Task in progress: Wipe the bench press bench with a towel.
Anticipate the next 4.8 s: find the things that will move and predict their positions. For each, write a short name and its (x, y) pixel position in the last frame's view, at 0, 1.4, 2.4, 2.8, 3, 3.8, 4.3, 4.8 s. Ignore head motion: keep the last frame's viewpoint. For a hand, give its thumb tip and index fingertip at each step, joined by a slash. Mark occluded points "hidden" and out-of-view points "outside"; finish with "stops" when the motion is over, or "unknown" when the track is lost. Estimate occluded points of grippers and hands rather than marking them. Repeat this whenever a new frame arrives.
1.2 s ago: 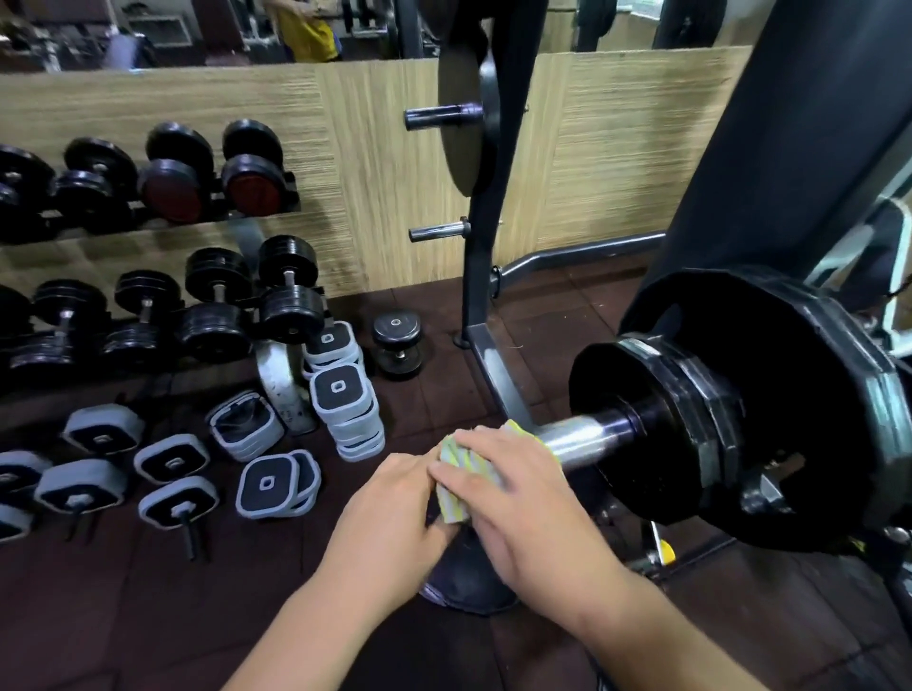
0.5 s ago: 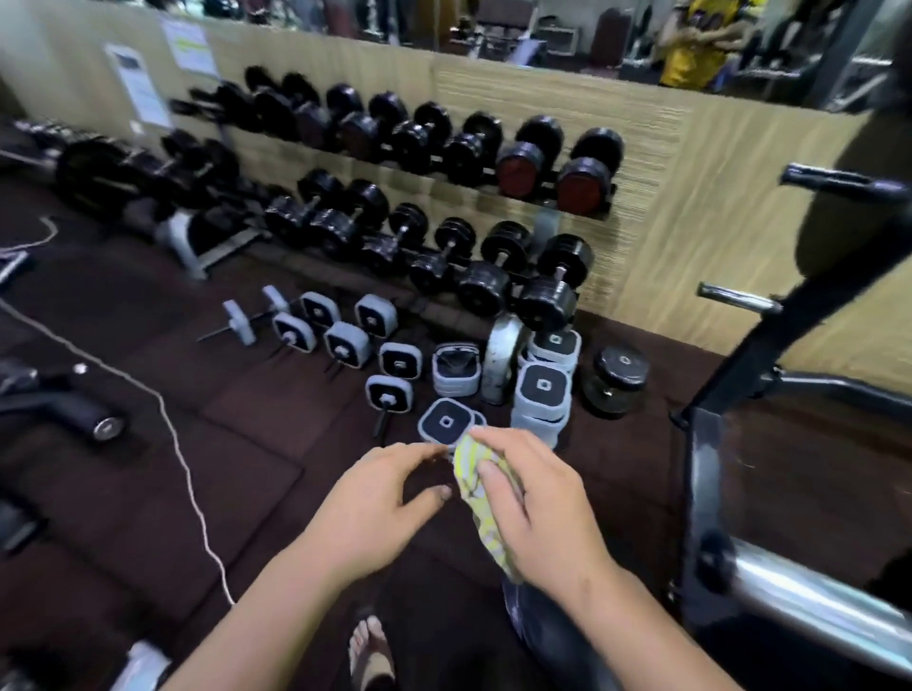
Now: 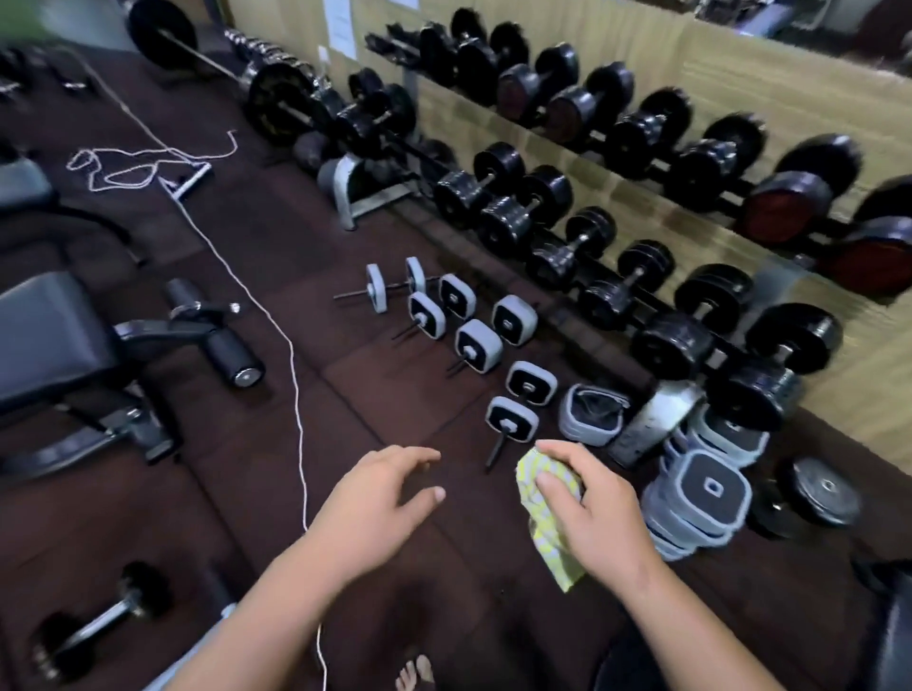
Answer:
yellow-green striped towel: (549, 516) (277, 132) (178, 58) (70, 36) (13, 29) outside outside outside
left hand: (438, 484)/(438, 448) (225, 132)/(223, 129) (130, 55)/(124, 52) (19, 33)/(11, 31) outside outside outside outside
right hand: (538, 471)/(530, 445) (268, 118)/(258, 109) (162, 45)/(156, 42) (51, 23)/(47, 23) outside outside outside outside

